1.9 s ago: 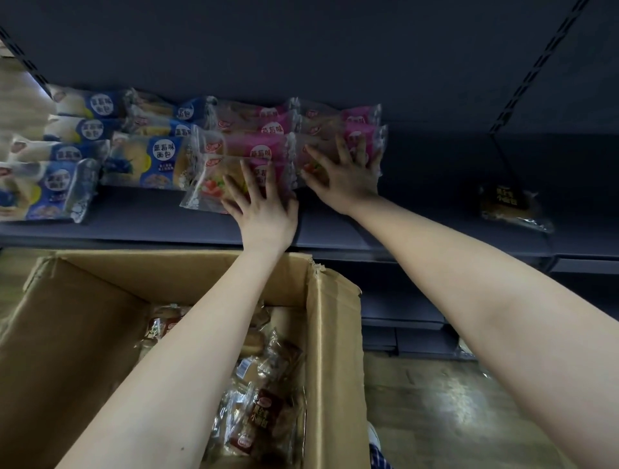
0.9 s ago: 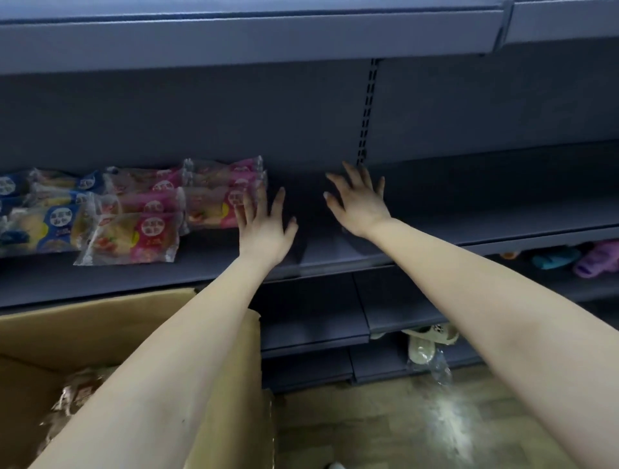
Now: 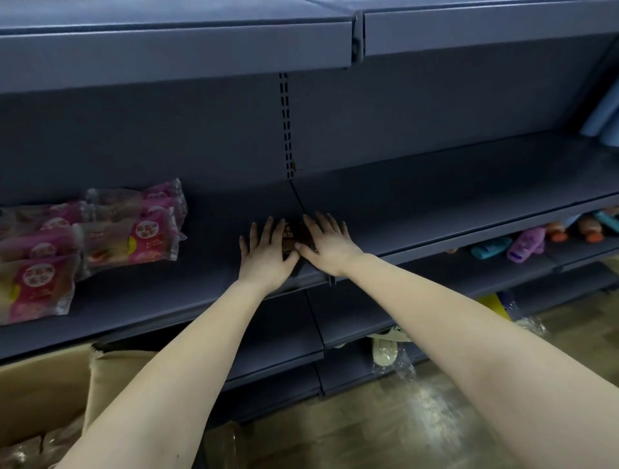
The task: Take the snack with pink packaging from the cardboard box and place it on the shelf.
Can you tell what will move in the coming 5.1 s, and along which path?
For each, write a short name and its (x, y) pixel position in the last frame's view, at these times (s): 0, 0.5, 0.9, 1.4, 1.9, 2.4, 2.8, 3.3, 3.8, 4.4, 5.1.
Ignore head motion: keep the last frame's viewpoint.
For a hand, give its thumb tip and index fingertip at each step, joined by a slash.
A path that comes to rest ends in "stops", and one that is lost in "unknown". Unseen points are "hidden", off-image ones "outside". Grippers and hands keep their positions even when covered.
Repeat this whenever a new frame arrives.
brown snack packet: (293, 236) (275, 243) (257, 248) (236, 231) (210, 230) (203, 237) (216, 233) (218, 236) (225, 206) (203, 191) (205, 189)
left hand: (294, 247)/(281, 217) (277, 257)/(261, 225) (257, 260)/(245, 235) (241, 240)/(214, 209) (192, 235)/(185, 224) (167, 236)/(166, 235) (175, 243)/(166, 230) (191, 231)/(188, 232) (189, 234)/(160, 210) (181, 242)/(155, 219) (175, 244)/(149, 218)
right hand: (297, 243)/(305, 213) (281, 256)/(286, 221) (261, 263)/(265, 230) (250, 245)/(241, 206) (209, 234)/(215, 200) (227, 216)/(219, 212) (256, 226)/(241, 212) (217, 260)/(219, 205) (226, 222)/(231, 191) (208, 201)/(209, 176) (221, 202)/(222, 184)

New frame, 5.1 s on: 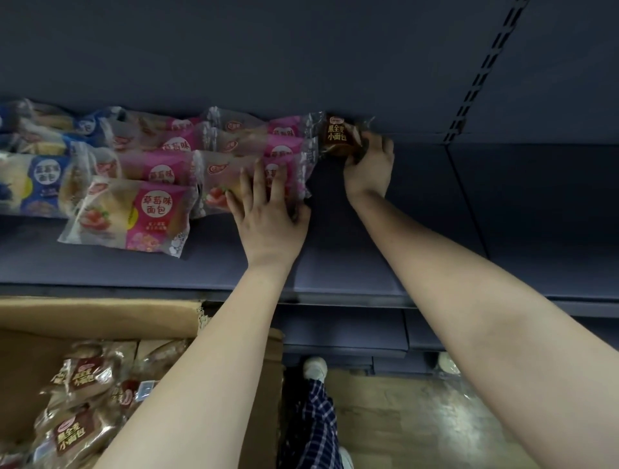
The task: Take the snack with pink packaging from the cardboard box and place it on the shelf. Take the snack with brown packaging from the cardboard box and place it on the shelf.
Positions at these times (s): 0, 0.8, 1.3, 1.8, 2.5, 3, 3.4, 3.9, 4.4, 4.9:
brown snack packet: (342, 136) (338, 138) (340, 143) (343, 142) (347, 132) (336, 136) (337, 136) (346, 151) (340, 168) (340, 168)
left hand: (298, 202)/(275, 162) (299, 201)/(277, 163) (298, 203)/(276, 164) (299, 201)/(276, 163) (298, 202)/(277, 165) (298, 201)/(276, 165) (302, 201)/(277, 161) (292, 245)/(261, 197) (61, 388)/outside outside
right hand: (356, 158)/(363, 133) (316, 160)/(323, 130) (352, 147)/(375, 130) (363, 155)/(375, 127) (368, 151)/(364, 144) (359, 148)/(355, 137) (358, 156)/(352, 143) (352, 169)/(340, 155) (143, 279)/(133, 263) outside

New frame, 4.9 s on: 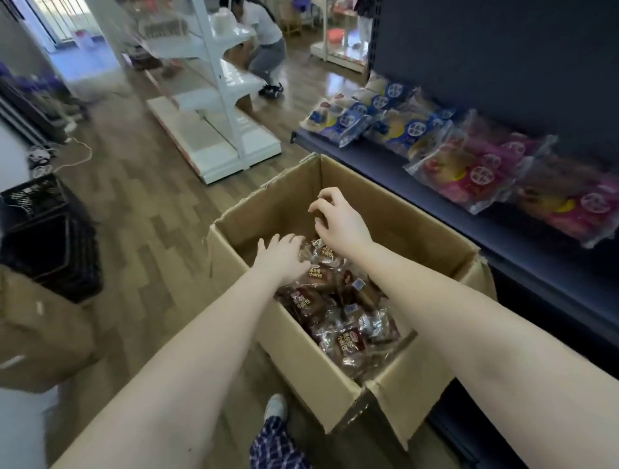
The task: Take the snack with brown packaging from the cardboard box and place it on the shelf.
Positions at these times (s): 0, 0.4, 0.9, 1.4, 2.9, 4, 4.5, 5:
brown snack packet: hidden hidden (373, 292) (368, 289) (535, 206) outside outside outside
brown snack packet: hidden hidden (325, 280) (326, 280) (453, 193) outside outside outside
left hand: (307, 257)/(302, 233) (322, 254)/(325, 236) (318, 295)/(334, 263) (313, 289)/(336, 263) (448, 222)/(457, 153) outside outside outside
right hand: (317, 217)/(312, 210) (343, 246)/(344, 228) (355, 301)/(359, 270) (360, 290)/(361, 278) (541, 206)/(552, 185) outside outside outside

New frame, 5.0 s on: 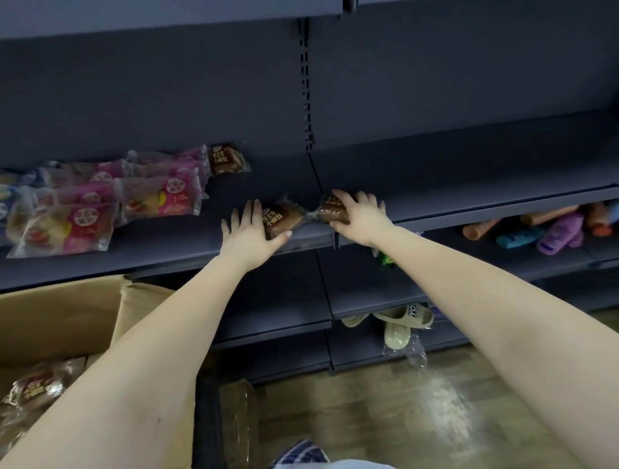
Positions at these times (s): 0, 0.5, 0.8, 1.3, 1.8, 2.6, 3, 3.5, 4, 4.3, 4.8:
brown snack packet: (334, 209) (302, 168) (256, 168) (226, 165) stops
brown snack packet: (281, 219) (277, 226) (277, 226) (277, 226) (277, 226) (277, 226) (277, 226) (277, 226) (300, 212) (295, 210) (262, 206)
left hand: (289, 229)/(256, 196) (253, 200)/(230, 174) (221, 189)/(201, 162) (204, 189)/(188, 168) (200, 190)/(185, 171) (201, 191)/(186, 176) (206, 192)/(185, 165) (264, 210)/(258, 184) (305, 231)/(279, 171) (294, 227)/(280, 159) (264, 221)/(238, 163)
right hand: (332, 221)/(339, 186) (293, 186)/(309, 153) (248, 182)/(261, 154) (224, 178)/(225, 147) (211, 184)/(226, 148) (205, 184)/(223, 144) (231, 173)/(242, 128) (271, 189)/(272, 151) (305, 220)/(295, 186) (301, 230)/(284, 180) (272, 220)/(265, 184)

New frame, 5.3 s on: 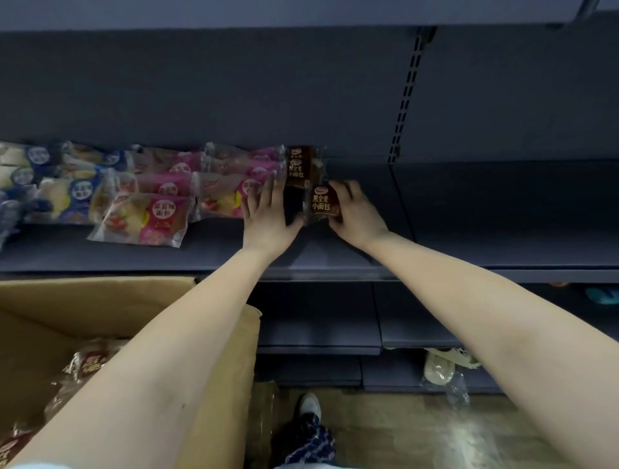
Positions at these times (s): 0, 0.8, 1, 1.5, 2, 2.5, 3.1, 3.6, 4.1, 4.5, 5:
brown snack packet: (324, 201) (301, 184) (299, 183) (299, 181) (306, 180) stops
brown snack packet: hidden hidden hidden hidden hidden hidden (132, 383) (132, 383) (124, 374) (143, 371) (125, 369)
brown snack packet: hidden (99, 361) (99, 361) (99, 361) (99, 361) (99, 361) (99, 361) (99, 361) (102, 362) (110, 367) (102, 362)
left hand: (301, 212)/(278, 172) (282, 207)/(254, 181) (282, 207)/(254, 182) (282, 206)/(254, 182) (275, 214)/(244, 184) (212, 242)/(171, 218) (65, 337)/(14, 330) (54, 358)/(38, 340) (95, 382)/(100, 341) (107, 392)/(109, 344) (99, 386)/(92, 351)
right hand: (331, 219)/(331, 180) (303, 198)/(307, 161) (296, 198)/(308, 160) (291, 198)/(300, 164) (303, 193)/(320, 158) (244, 224)/(250, 187) (87, 294)/(79, 266) (70, 327)/(66, 302) (118, 395)/(111, 352) (151, 374)/(135, 360) (131, 376)/(139, 355)

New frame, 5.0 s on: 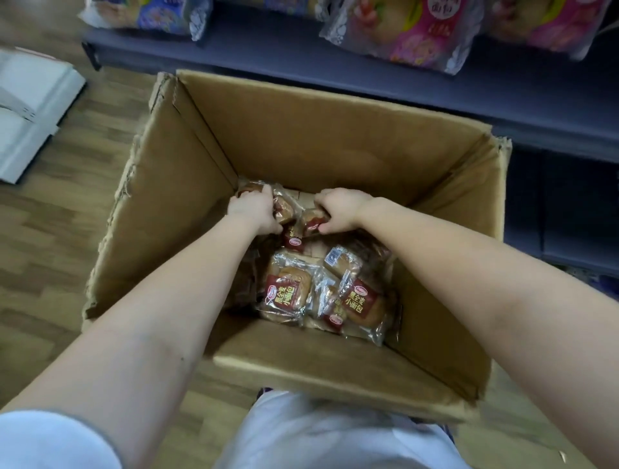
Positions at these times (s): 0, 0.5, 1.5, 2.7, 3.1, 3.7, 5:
brown snack packet: (313, 219) (315, 144) outside outside outside outside outside
brown snack packet: (280, 207) (255, 125) outside outside stops
left hand: (282, 230)/(266, 193) (262, 162)/(219, 103) outside outside outside outside (581, 40)/outside
right hand: (317, 228)/(317, 209) (319, 157)/(312, 122) outside outside outside outside outside

